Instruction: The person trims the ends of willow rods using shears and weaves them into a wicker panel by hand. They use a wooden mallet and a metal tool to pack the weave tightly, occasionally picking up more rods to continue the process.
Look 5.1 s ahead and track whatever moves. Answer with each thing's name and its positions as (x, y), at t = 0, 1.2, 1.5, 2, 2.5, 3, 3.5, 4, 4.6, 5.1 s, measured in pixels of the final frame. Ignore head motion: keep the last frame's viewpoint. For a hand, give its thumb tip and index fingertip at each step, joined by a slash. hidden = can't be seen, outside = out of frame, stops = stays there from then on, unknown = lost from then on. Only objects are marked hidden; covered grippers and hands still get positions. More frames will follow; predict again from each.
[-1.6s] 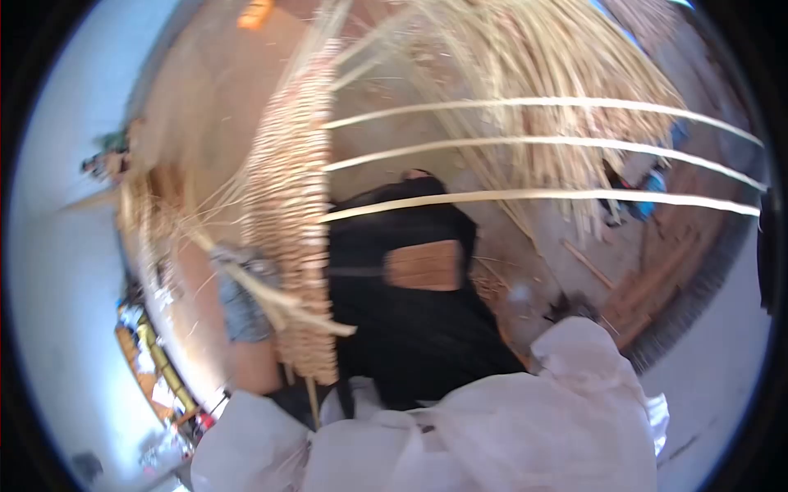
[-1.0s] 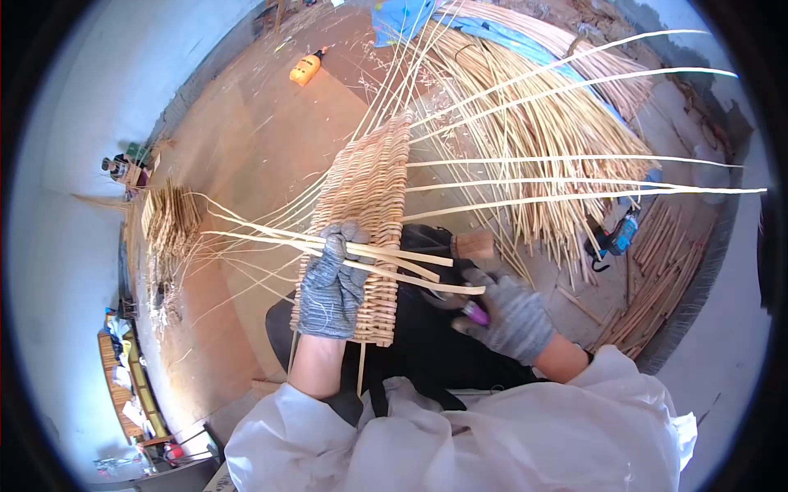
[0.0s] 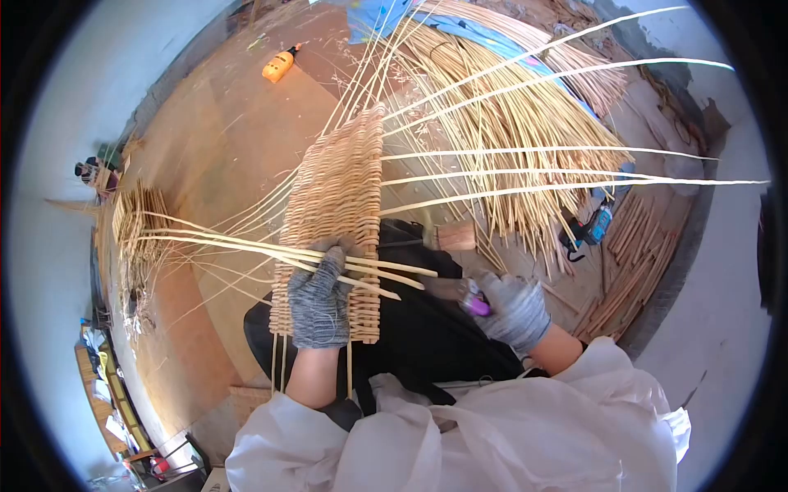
woven wicker panel: (335, 219) (317, 218) (316, 222) (322, 221) (312, 226) (312, 225) (325, 217) (323, 212) (312, 212) (304, 214)
purple-handled shears: (463, 294) (524, 314) (531, 316) stops
metal awl with wooden handle: (441, 237) (441, 237) (441, 237) (441, 237) (397, 222) (482, 313) (438, 302) (421, 264) (396, 257) (404, 258)
small bunch of willow rods: (293, 252) (278, 164) (308, 168) (314, 157) (310, 168) (304, 173) (331, 176) (334, 173) (360, 165) (330, 159)
single willow rod: hidden hidden (510, 220) (484, 244) (409, 203) (470, 208) (484, 220) (467, 201) (420, 186) (449, 173)
left hand: (332, 252)/(332, 238) (328, 238)/(348, 227) (323, 219)/(335, 217) (359, 271)/(346, 204) (356, 270)/(344, 203) (346, 293)/(339, 217) (357, 314)/(351, 225) (361, 306)/(350, 223) (370, 281)/(366, 223) (371, 276)/(357, 214)
right hand: (465, 312)/(473, 274) (443, 253)/(443, 212) (450, 252)/(442, 237) (442, 258)/(451, 242) (385, 238)/(386, 214) (495, 330)/(481, 310) (443, 324)/(430, 290) (435, 274)/(412, 255) (417, 261)/(391, 248) (418, 271)/(407, 280)

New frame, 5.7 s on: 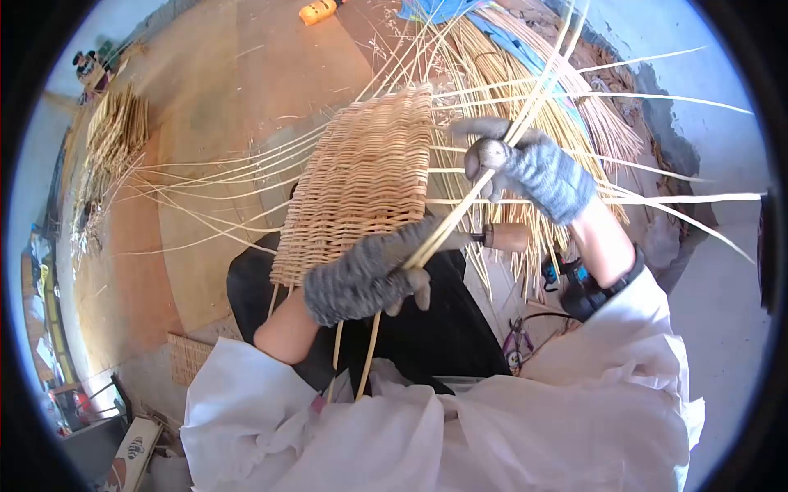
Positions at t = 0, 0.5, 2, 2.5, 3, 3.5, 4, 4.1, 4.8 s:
woven wicker panel: (362, 191) (367, 191) (361, 188) (373, 181) (385, 173) (368, 169) (363, 176) (362, 176) (367, 187)
metal awl with wooden handle: (486, 237) (486, 237) (533, 306) (482, 304) (482, 288) (467, 277) (458, 269) (461, 273) (473, 264)
small bunch of willow rods: (505, 148) (348, 142) (366, 146) (383, 142) (399, 138) (383, 145) (385, 147) (382, 142) (389, 120)
single willow rod: (603, 200) (571, 210) (550, 190) (545, 195) (541, 199) (503, 169) (493, 164) (504, 164) (600, 200)
single willow rod: hidden (586, 283) (554, 233) (548, 240) (543, 246) (510, 195) (500, 191) (514, 193) (597, 233)
left hand: (426, 263)/(441, 231) (385, 215)/(385, 169) (397, 229)/(399, 187) unknown
right hand: (477, 171)/(457, 165) (574, 274)/(564, 271) (538, 325)/(515, 303) (497, 323)/(481, 289) (500, 301)/(482, 273) (479, 266)/(467, 260) (460, 259)/(445, 249) (469, 275)/(445, 251) (485, 283)/(449, 253)

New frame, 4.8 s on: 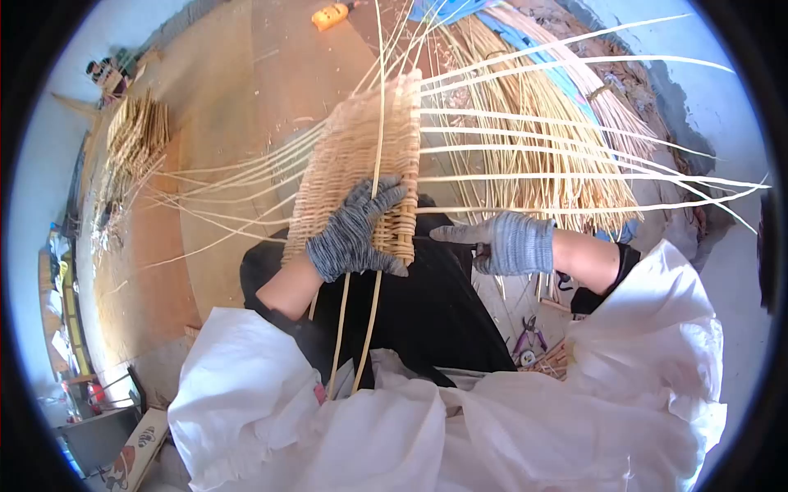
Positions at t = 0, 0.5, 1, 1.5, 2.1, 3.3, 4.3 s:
woven wicker panel: (362, 172) (365, 177) (364, 174) (359, 180) (358, 180) (329, 250) outside
metal awl with wooden handle: (468, 246) (480, 253) (480, 253) (476, 253) (478, 273) hidden hidden
small bunch of willow rods: (379, 111) (574, 263) (556, 275) (535, 257) (551, 242) (444, 376) hidden
single willow rod: (591, 176) (583, 193) (548, 174) (529, 169) (538, 161) hidden hidden
single willow rod: (591, 210) (582, 238) (550, 218) (534, 206) (546, 202) hidden hidden
left hand: (405, 263)/(404, 186) (416, 299)/(442, 213) (402, 270)/(407, 193) (402, 272)/(411, 206) (400, 270)/(408, 206) (362, 368)/(362, 333) (154, 97)/(146, 93)
right hand: (478, 263)/(441, 234) (544, 262)/(528, 259) (547, 278)/(533, 272) (481, 264)/(491, 260) (466, 262)/(467, 236) (424, 160)/(433, 139) outside

